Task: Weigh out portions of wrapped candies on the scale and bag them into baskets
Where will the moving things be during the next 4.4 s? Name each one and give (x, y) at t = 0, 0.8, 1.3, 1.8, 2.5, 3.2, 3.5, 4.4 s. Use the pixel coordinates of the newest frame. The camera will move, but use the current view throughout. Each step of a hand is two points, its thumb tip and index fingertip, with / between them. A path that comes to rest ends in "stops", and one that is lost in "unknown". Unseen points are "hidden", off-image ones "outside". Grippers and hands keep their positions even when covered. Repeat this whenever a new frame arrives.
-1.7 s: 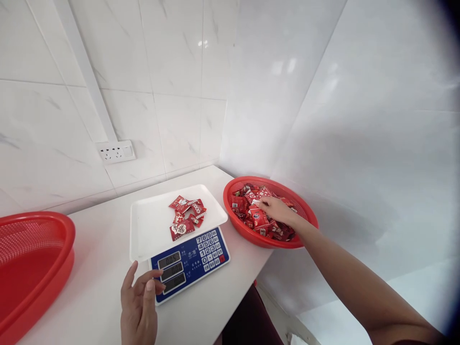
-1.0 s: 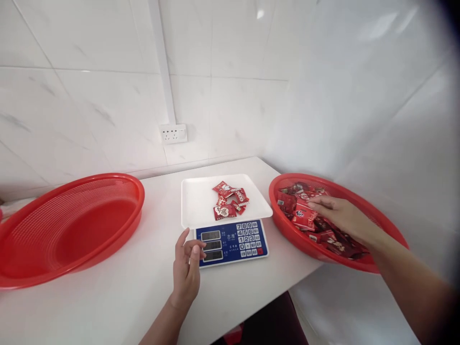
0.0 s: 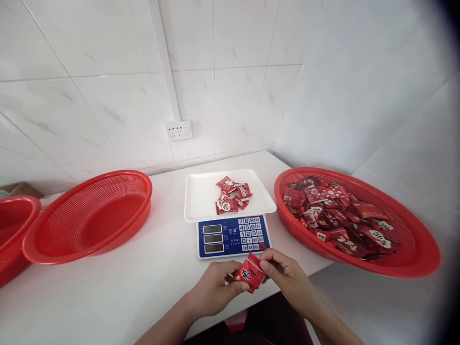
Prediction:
small orange candy: hidden hidden hidden (254, 182) (208, 187) (216, 193) (156, 209) (156, 209)
left hand: (253, 284)/(257, 280) (255, 267)/(254, 261) (239, 269)/(239, 265) (235, 273)/(236, 269) (204, 217)/(205, 214) (215, 183)/(218, 181) (211, 192)/(212, 189) unknown
right hand: (260, 259)/(260, 271) (349, 215)/(340, 209) (316, 204)/(309, 206) (253, 184)/(247, 181) (279, 248)/(280, 260) (281, 251)/(276, 257) stops

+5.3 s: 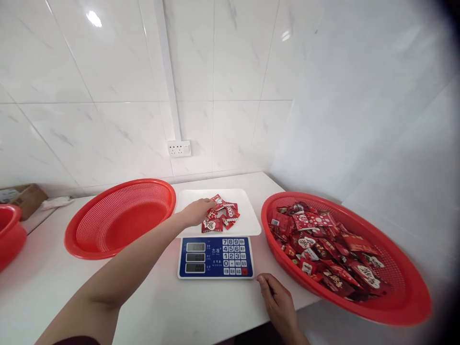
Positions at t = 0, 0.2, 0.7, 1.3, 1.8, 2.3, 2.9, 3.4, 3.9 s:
red and white candy packet: (217, 200) (217, 200) (217, 200) (224, 200) (212, 199) (157, 192) (147, 226) stops
dark red packet with white label: (211, 226) (211, 226) (211, 226) (211, 226) (211, 226) (211, 226) (215, 227) (164, 200) (120, 236)
left hand: (206, 212)/(217, 211) (203, 217)/(219, 217) (161, 198)/(171, 196) (227, 213)/(229, 207) (208, 202)/(210, 197) (153, 197)/(160, 190) (231, 229)/(229, 221) (177, 201)/(168, 202) (245, 223)/(244, 211)

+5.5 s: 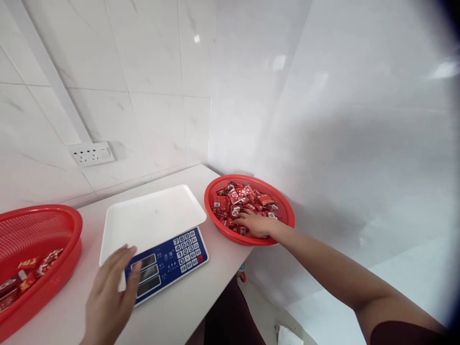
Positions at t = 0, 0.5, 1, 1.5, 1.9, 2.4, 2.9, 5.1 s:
bunch of small red candies: hidden hidden hidden (237, 191) (193, 195) (162, 213) (155, 219) (155, 219)
left hand: (143, 266)/(143, 250) (138, 273)/(142, 263) (135, 270)/(139, 262) (133, 271)/(138, 263) (119, 268)/(124, 260) (95, 285)/(99, 277) (94, 285)/(97, 277) (102, 284)/(106, 276)
right hand: (246, 235)/(232, 223) (242, 213)/(238, 210) (236, 222)/(229, 221) (234, 196)/(237, 196) (194, 196)/(197, 195) (166, 198)/(170, 198) (175, 188)/(174, 191) (257, 218)/(256, 210)

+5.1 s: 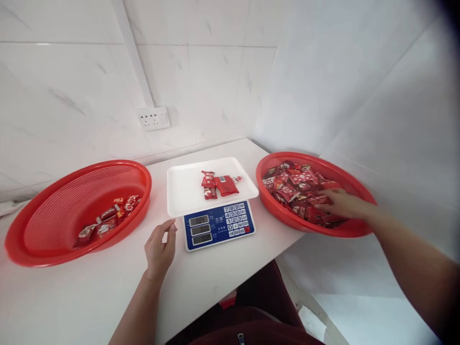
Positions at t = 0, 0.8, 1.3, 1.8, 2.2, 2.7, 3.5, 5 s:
bunch of red patterned candy packets: hidden hidden hidden hidden (306, 195) (311, 180) (217, 156) (216, 178)
right hand: (314, 203)/(315, 194) (302, 221)/(297, 203) (302, 192)/(300, 182) (312, 224)/(299, 200) (309, 205)/(303, 188) (310, 186)/(306, 172) (217, 161)/(214, 153) (228, 174)/(225, 163)

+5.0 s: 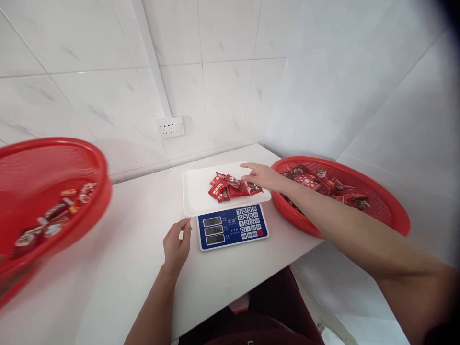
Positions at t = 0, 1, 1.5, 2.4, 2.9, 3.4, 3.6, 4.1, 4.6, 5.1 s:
red plastic basket: hidden (66, 244) (66, 244) (74, 258) (121, 222) (125, 221) stops
left hand: (188, 226)/(189, 220) (187, 225)/(188, 220) (166, 221)/(161, 212) (163, 222)/(155, 213) (171, 226)/(170, 207) (217, 196)/(214, 189) (221, 190)/(218, 186) (220, 190)/(216, 185) (232, 200)/(222, 182) (204, 200)/(206, 181)
right hand: (242, 177)/(240, 166) (270, 172)/(266, 167) (267, 200)/(257, 192) (270, 222)/(266, 214) stops

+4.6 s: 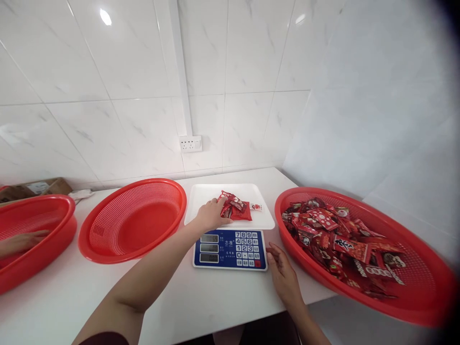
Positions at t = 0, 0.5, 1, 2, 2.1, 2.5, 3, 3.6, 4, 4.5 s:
bunch of small red candies: (224, 209) (210, 206) hidden hidden (172, 223) (172, 223) (172, 223) (172, 223) (172, 223) hidden
flat red packet with barcode: (241, 211) (241, 211) (241, 211) (241, 211) (241, 211) (241, 211) (244, 206) (225, 212) (162, 205) hidden
bunch of red patterned candy packets: (233, 200) (233, 200) (233, 200) (203, 193) (186, 193) (154, 218) (154, 218) (154, 218) hidden hidden
small red candy in clear wrapper: (256, 207) (256, 207) (256, 207) (256, 207) (256, 207) (256, 207) (258, 208) (233, 202) (171, 199) hidden
left hand: (232, 220)/(226, 201) (204, 214)/(211, 197) (195, 206)/(196, 192) (200, 195)/(206, 196) (183, 194)/(189, 197) (215, 210)/(216, 198) (261, 211)/(257, 207) (232, 205)/(229, 201) (171, 201)/(165, 202) (177, 217)/(175, 209)

